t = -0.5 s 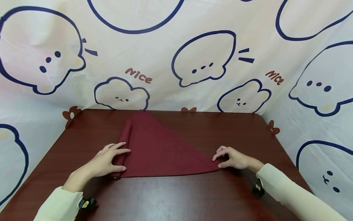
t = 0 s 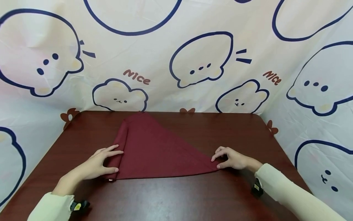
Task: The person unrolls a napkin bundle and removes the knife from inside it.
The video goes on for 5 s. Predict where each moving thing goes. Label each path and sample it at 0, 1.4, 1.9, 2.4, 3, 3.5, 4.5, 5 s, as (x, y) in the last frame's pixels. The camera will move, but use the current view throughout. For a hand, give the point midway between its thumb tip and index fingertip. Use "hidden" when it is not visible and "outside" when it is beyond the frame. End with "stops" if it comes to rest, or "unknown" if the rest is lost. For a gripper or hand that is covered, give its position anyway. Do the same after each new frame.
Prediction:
left hand: (118, 162) (124, 162) (122, 163) (118, 163) (110, 162) (104, 161) (104, 158) (114, 163)

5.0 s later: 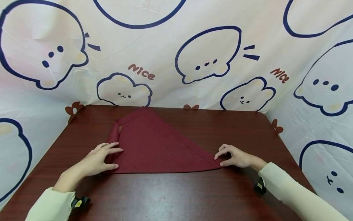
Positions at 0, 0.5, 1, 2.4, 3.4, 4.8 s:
left hand: (118, 158) (110, 159) (104, 157) (96, 157) (106, 158) (94, 156)

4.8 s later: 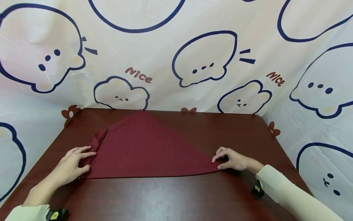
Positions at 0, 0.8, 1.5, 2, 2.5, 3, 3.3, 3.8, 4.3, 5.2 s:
copper table knife: (94, 151) (92, 152) (84, 151) stops
left hand: (90, 160) (90, 159) (77, 157) (80, 158) (82, 164) (80, 163) stops

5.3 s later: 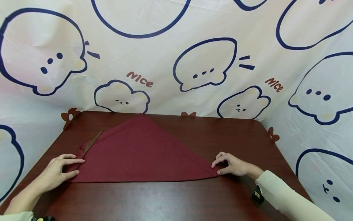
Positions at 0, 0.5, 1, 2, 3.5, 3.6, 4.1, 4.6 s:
copper table knife: (83, 154) (79, 155) (74, 154) (73, 155) stops
left hand: (77, 168) (73, 166) (65, 164) (64, 162) (64, 167) (64, 167) (62, 167) (59, 166)

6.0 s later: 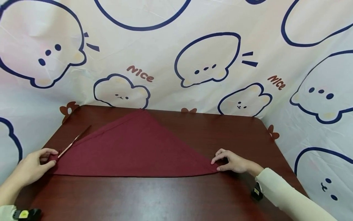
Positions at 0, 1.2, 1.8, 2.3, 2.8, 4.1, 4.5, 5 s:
dark red cloth napkin: (141, 153) (140, 152) (140, 152) (139, 152) (140, 152) (148, 155) stops
copper table knife: (66, 149) (63, 148) (62, 149) (62, 148) (61, 149) (76, 149) stops
left hand: (51, 157) (54, 155) (48, 159) (44, 159) (45, 158) (48, 161) (47, 164) (44, 166)
right hand: (210, 167) (210, 166) (210, 167) (210, 167) (210, 167) (224, 170) stops

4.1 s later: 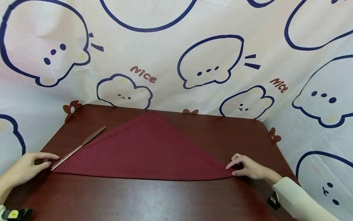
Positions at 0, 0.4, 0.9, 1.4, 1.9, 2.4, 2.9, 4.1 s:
left hand: (51, 159) (50, 162) (46, 163) (53, 151) (63, 147) (69, 149) (71, 151) (70, 156)

